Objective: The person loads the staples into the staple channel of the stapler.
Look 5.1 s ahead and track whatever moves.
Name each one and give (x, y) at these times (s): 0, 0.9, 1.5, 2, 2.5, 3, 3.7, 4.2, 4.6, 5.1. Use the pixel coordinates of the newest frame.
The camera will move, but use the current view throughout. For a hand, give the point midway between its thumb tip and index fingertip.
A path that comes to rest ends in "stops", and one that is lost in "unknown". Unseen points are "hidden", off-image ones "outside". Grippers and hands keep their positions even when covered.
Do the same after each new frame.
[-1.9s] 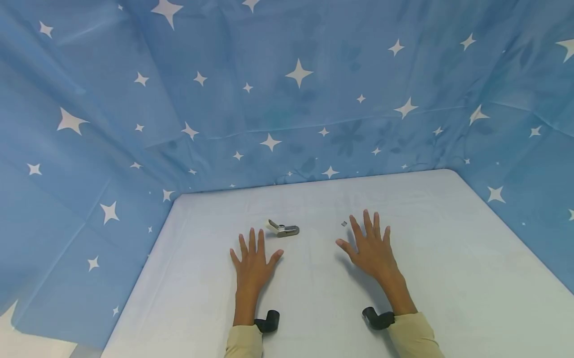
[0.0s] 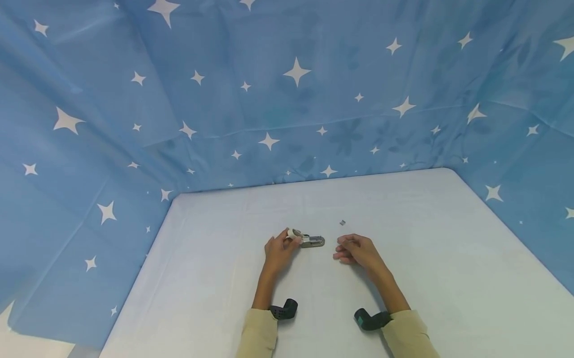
small strip of staples: (343, 223) (343, 223) hidden hidden (335, 234) (327, 236) hidden hidden hidden hidden
right hand: (345, 242) (351, 221) (345, 226) (346, 225) (343, 229) (335, 233) (339, 235) (337, 234) (324, 233) (318, 235)

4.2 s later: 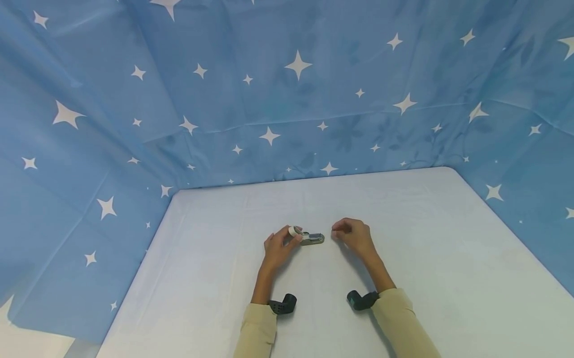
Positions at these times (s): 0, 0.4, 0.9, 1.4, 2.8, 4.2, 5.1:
right hand: (337, 232) (324, 231) (318, 233) (316, 233) (317, 231) (322, 234) (322, 232)

